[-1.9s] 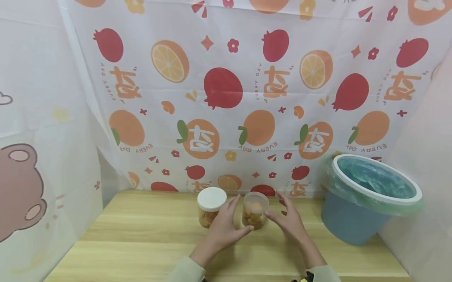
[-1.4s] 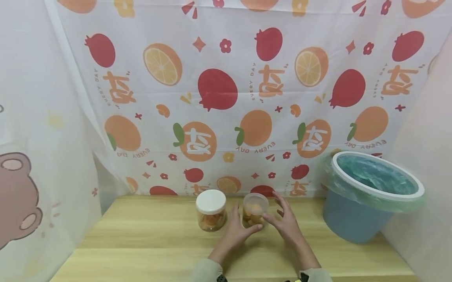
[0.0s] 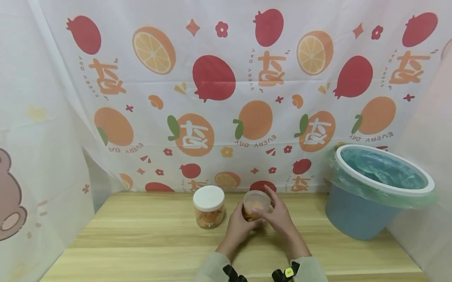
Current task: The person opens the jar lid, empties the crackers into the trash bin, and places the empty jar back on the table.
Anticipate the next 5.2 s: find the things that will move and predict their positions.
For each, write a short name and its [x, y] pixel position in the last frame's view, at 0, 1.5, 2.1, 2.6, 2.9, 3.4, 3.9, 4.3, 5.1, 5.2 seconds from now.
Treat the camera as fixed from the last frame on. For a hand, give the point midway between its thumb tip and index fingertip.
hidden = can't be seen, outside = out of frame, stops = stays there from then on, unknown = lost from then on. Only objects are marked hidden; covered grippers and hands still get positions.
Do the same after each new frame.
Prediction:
bunch of round orange crackers: [254, 212] [255, 208] stops

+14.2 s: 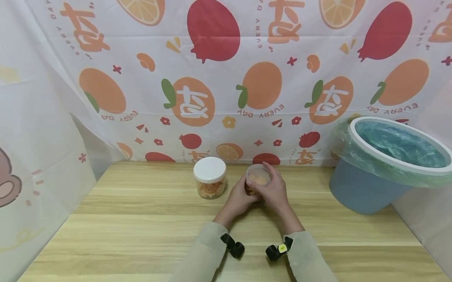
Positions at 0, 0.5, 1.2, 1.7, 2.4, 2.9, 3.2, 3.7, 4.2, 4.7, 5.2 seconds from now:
translucent round jar lid: [258, 175] [259, 175] [282, 164] [290, 172] [285, 180] [283, 182] [282, 183] stops
right hand: [245, 172] [245, 172] [268, 160] [278, 165] [272, 175] [270, 179] stops

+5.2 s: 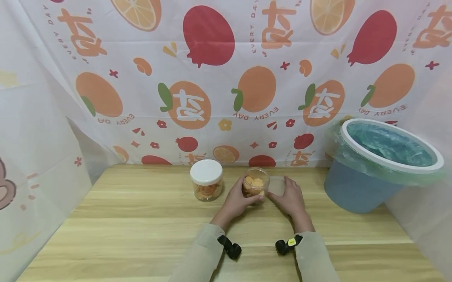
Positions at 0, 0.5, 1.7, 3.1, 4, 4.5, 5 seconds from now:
small clear plastic jar: [256, 185] [254, 185] [254, 186] [253, 187] [250, 183] [259, 169] [286, 143]
bunch of round orange crackers: [254, 186] [253, 186] [253, 187] [252, 187] [247, 186] [257, 171] [284, 146]
blue trash bin with green liner: [377, 165] [377, 165] [376, 167] [367, 166] [343, 169] stops
left hand: [244, 185] [243, 185] [242, 185] [243, 185] [239, 184] [249, 169] [277, 147]
right hand: [266, 185] [272, 186] [418, 153] [407, 159] [376, 159] [374, 159] [378, 160]

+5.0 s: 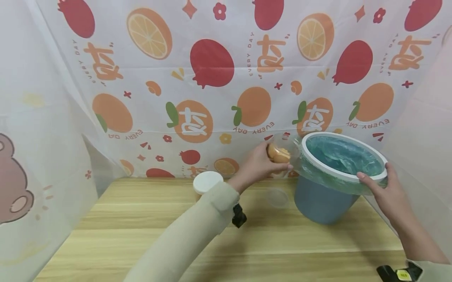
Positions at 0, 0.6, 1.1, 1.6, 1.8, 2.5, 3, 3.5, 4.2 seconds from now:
small clear plastic jar: [281, 152] [296, 137] [306, 137] [309, 135] [313, 136] [320, 133] [323, 135] [321, 132] [276, 136]
bunch of round orange crackers: [279, 154] [293, 140] [302, 141] [305, 145] [316, 146] hidden hidden hidden hidden
left hand: [273, 156] [283, 141] [290, 137] [294, 132] [295, 130] [305, 129] [309, 132] [305, 129] [265, 137]

